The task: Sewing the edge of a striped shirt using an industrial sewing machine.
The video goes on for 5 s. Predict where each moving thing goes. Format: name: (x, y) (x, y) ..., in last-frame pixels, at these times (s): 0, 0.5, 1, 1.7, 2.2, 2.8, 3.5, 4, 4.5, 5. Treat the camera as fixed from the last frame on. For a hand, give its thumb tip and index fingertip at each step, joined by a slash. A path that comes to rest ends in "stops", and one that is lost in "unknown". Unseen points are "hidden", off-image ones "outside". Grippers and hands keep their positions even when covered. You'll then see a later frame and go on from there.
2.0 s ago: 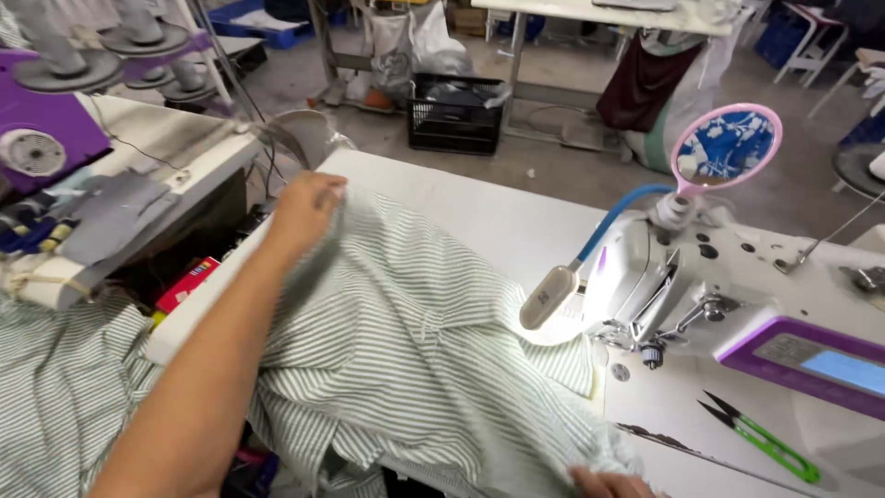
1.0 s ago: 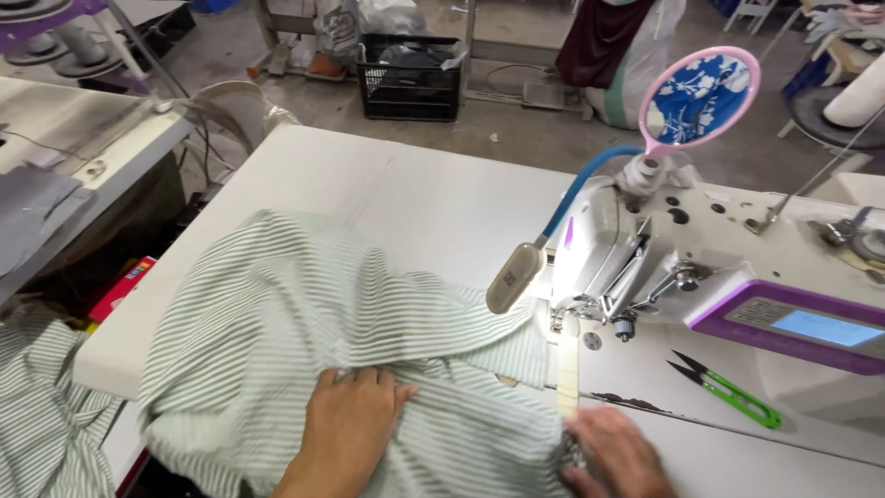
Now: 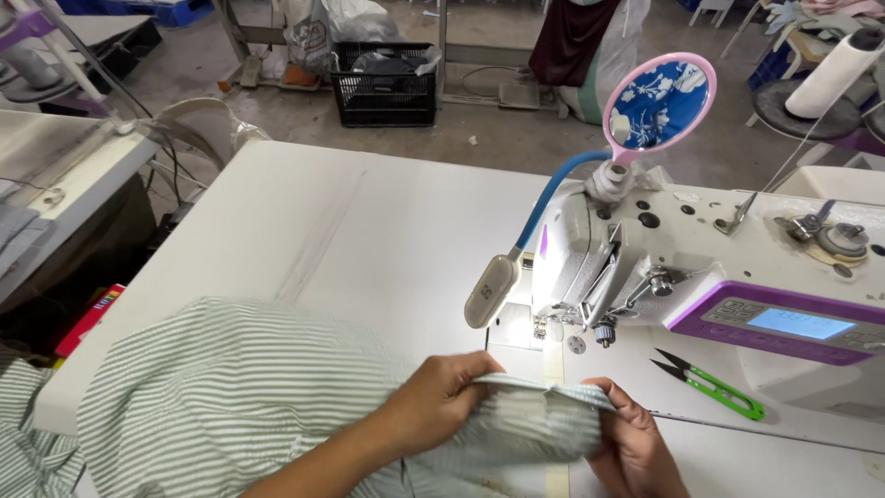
green and white striped shirt: (277, 408) (332, 397) (336, 383) (346, 376) (342, 382) (322, 365) (333, 353) (333, 345) (339, 342) (338, 338)
left hand: (492, 385)/(501, 388) (568, 388)/(556, 374) (563, 371)/(551, 371) (562, 367)/(561, 356) (563, 367)/(558, 368) (541, 334)/(528, 333) (528, 345)/(539, 330) (529, 339)/(538, 326) (529, 337)/(539, 327) (528, 327)/(538, 315)
right hand: (588, 407)/(582, 389) (596, 402)/(593, 368) (573, 389)/(576, 375) (569, 382)/(576, 370) (572, 397)/(572, 384) (569, 370)/(543, 344) (565, 363)/(545, 335) (566, 357)/(546, 330) stops

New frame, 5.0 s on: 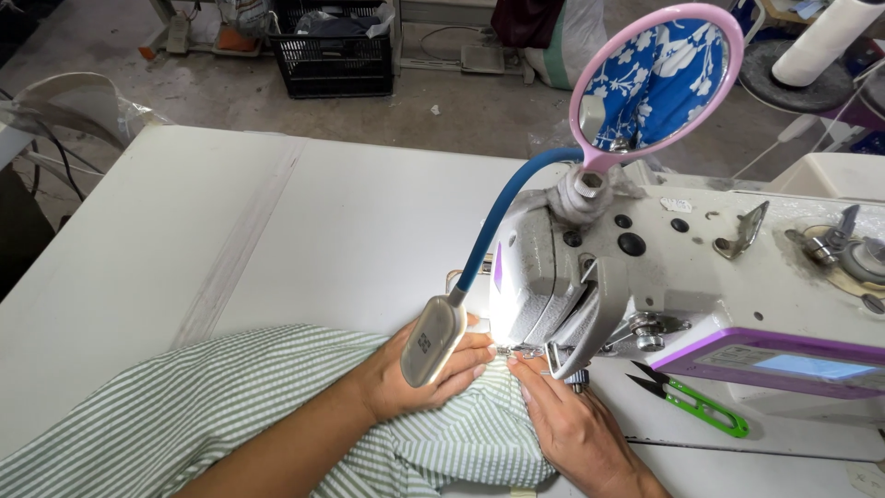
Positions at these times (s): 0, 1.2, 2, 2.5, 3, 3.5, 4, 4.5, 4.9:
green and white striped shirt: (235, 404) (217, 352) (231, 382) (237, 363) (233, 350) (231, 347) (221, 334) (209, 352) (211, 357)
left hand: (481, 369)/(493, 353) (40, 114)/(33, 53) outside/(467, 485) (498, 496)/(486, 420) (486, 448)/(481, 384) (164, 458)/(228, 366) outside/(459, 451) (476, 490)/(470, 435) (453, 462)/(487, 427)
right hand: (530, 394)/(512, 363) outside outside outside/(521, 493) (561, 474)/(520, 458) (583, 483)/(523, 451) (569, 467)/(524, 428) (475, 477)/(531, 434) (519, 477)/(535, 442)

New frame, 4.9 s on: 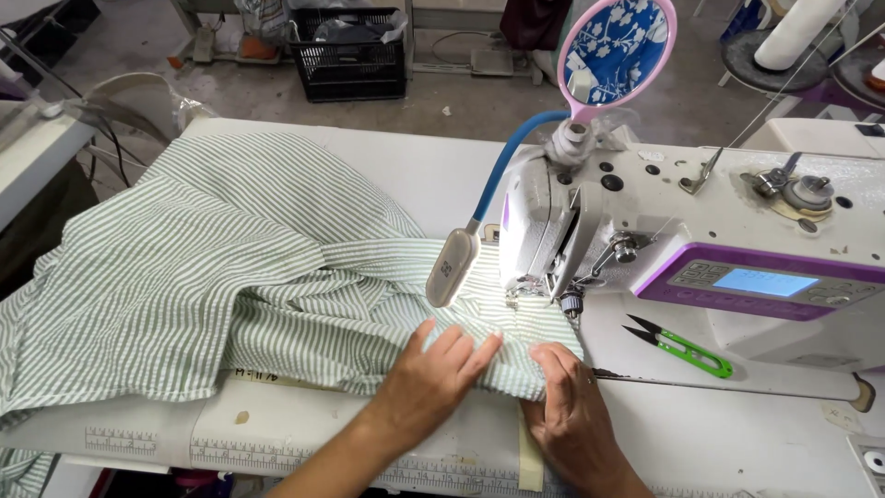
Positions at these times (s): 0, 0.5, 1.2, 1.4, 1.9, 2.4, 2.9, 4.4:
green and white striped shirt: (270, 277) (272, 277) (277, 269) (280, 265) (284, 256) (279, 253) (272, 287) (272, 295)
left hand: (467, 374)/(496, 339) (500, 439)/(507, 356) (483, 400)/(482, 336) (488, 399)/(481, 335) (491, 379)/(483, 310) (465, 333)/(474, 315) (490, 349)/(487, 318) (462, 391)/(477, 367)
right hand: (523, 383)/(536, 349) (550, 401)/(522, 379) (556, 397)/(515, 367) (554, 399)/(515, 369) (559, 369)/(512, 336) (566, 349)/(530, 316) (513, 337)/(515, 311) (558, 407)/(515, 386)

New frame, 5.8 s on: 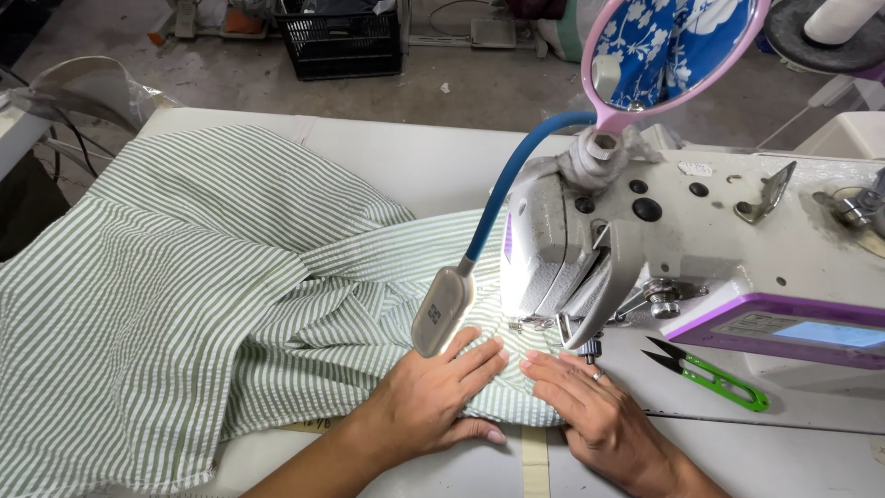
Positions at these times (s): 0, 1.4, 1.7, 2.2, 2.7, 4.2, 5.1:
green and white striped shirt: (256, 297) (244, 313) (243, 359) (256, 349) (256, 341) (265, 310) (257, 310)
left hand: (507, 439)/(502, 355) (457, 406)/(446, 377) outside (508, 456)/(465, 427) (484, 397)/(499, 365) (476, 362)/(510, 339) (489, 375)/(477, 364)
right hand: (590, 411)/(531, 386) (540, 375)/(531, 347) (537, 444)/(516, 418) (598, 480)/(550, 454) (588, 468)/(543, 445) (585, 405)/(541, 369) (584, 378)/(538, 371)

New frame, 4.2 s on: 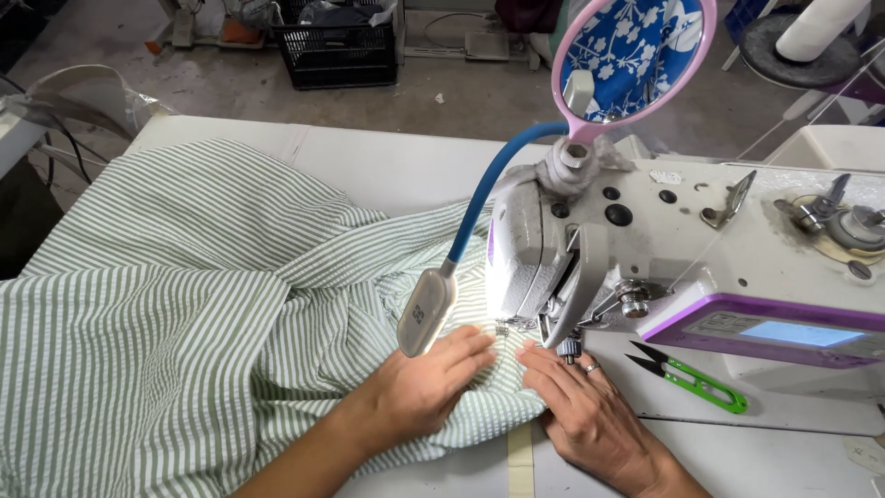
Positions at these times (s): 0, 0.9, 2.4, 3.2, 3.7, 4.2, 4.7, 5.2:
green and white striped shirt: (249, 318) (241, 319) (242, 347) (248, 337) (228, 367) (211, 378) (233, 393) (242, 365)
left hand: (458, 370)/(491, 347) (470, 383)/(459, 372) outside/(526, 393) outside/(502, 394) (482, 401)/(504, 373) (485, 404)/(511, 393) outside (486, 443)/(489, 386)
right hand: (566, 412)/(523, 377) (564, 386)/(519, 379) (571, 468)/(534, 433) (577, 444)/(532, 425) (544, 396)/(533, 372) (552, 403)/(536, 387) (566, 465)/(517, 439) (572, 484)/(520, 443)

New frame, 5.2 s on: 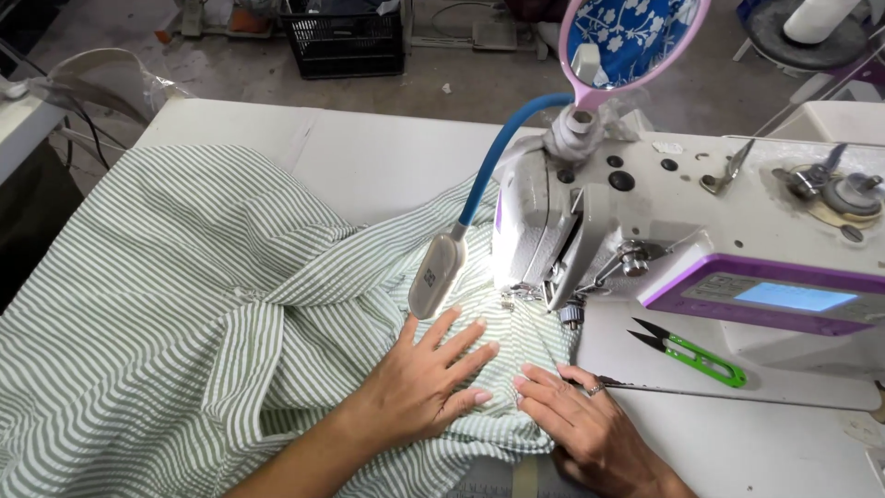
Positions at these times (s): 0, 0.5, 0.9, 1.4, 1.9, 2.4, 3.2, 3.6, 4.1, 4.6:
green and white striped shirt: (263, 325) (259, 306) (259, 300) (254, 290) (253, 278) (252, 279) (253, 304) (247, 306) (246, 306) (242, 321)
left hand: (492, 398)/(494, 348) (482, 382)/(494, 333) (466, 372)/(485, 322) (456, 348)/(480, 303) (438, 331)/(491, 299) (443, 315)/(483, 309) (470, 306)/(491, 277) (486, 333)/(476, 309) (467, 304)/(477, 307) (491, 395)/(490, 333)
right hand: (573, 442)/(523, 403) (567, 419)/(520, 389) (570, 416)/(520, 385) (569, 394)/(515, 364) (569, 376)/(512, 347) (567, 364)/(513, 337) (537, 328)/(534, 302) (534, 325)/(532, 301) (537, 331)/(540, 309) (534, 381)/(515, 346)

